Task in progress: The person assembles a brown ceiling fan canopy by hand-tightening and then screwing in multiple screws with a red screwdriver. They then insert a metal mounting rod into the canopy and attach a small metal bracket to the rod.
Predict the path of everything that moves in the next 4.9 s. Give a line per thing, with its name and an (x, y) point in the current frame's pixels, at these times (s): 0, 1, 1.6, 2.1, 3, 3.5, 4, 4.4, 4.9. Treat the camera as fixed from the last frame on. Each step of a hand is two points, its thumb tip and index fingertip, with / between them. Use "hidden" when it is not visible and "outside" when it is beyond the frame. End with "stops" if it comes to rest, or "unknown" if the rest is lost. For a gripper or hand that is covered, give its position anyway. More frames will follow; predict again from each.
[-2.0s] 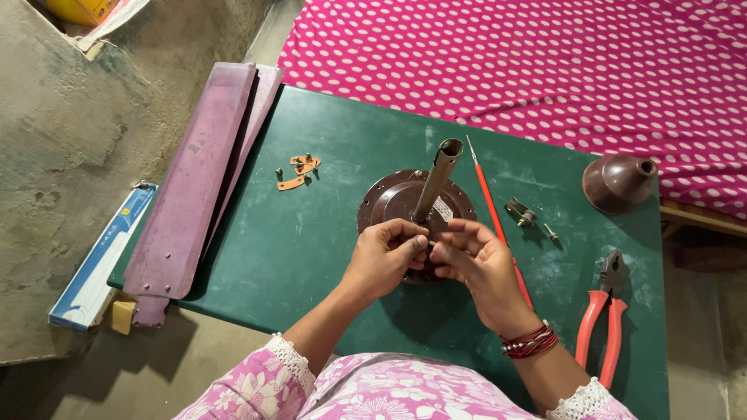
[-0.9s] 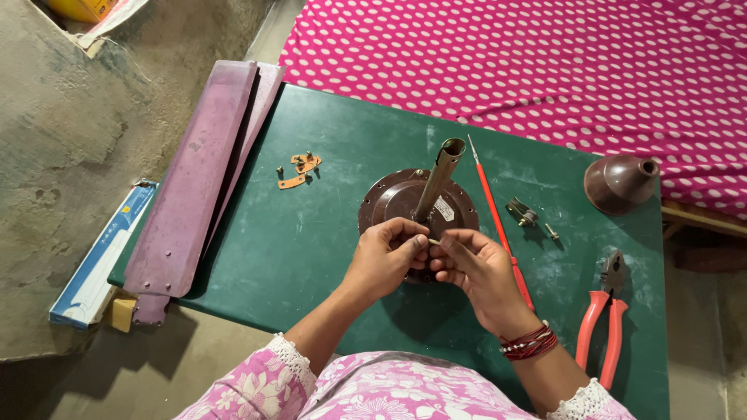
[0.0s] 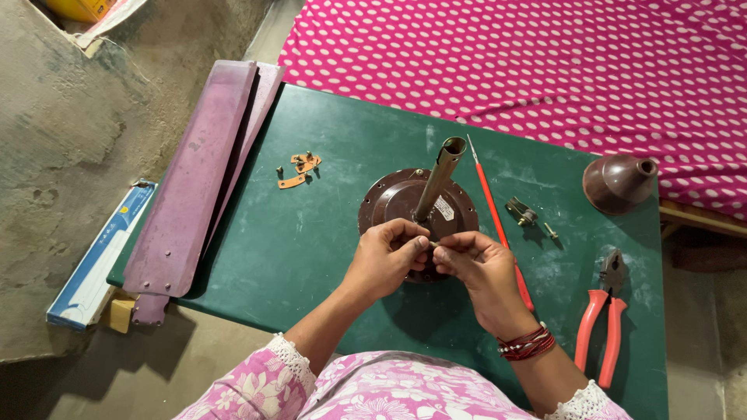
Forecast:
small metal bolt: (434, 244) (445, 246) (447, 234) (433, 230) (431, 228) (430, 230) (429, 225) stops
left hand: (424, 238)/(428, 236) (409, 237)/(412, 232) (414, 228)/(411, 195) (418, 226)/(419, 206) stops
right hand: (445, 247)/(442, 241) (456, 250)/(456, 239) (459, 239)/(454, 232) (441, 239)/(438, 233) (433, 237)/(435, 235) (434, 239)/(435, 235) (433, 233)/(432, 229) stops

